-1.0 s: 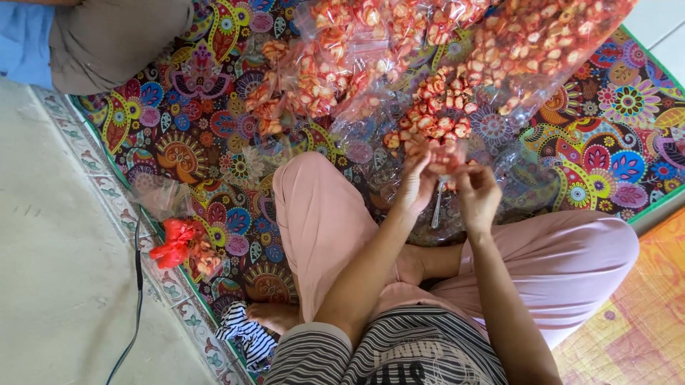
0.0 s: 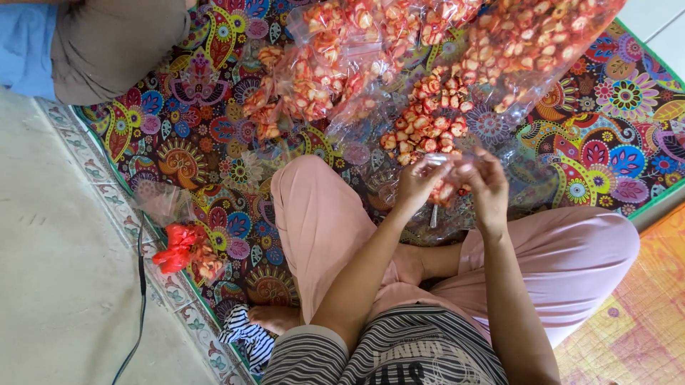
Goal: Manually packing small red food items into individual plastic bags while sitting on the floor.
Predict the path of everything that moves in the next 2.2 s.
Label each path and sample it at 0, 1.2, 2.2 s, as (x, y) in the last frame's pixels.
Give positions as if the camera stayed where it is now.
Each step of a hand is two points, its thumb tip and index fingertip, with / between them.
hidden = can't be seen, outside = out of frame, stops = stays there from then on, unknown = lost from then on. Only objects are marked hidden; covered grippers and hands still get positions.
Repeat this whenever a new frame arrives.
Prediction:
right hand: (462, 165)/(475, 148) (472, 162)/(471, 166) (457, 169)/(458, 170)

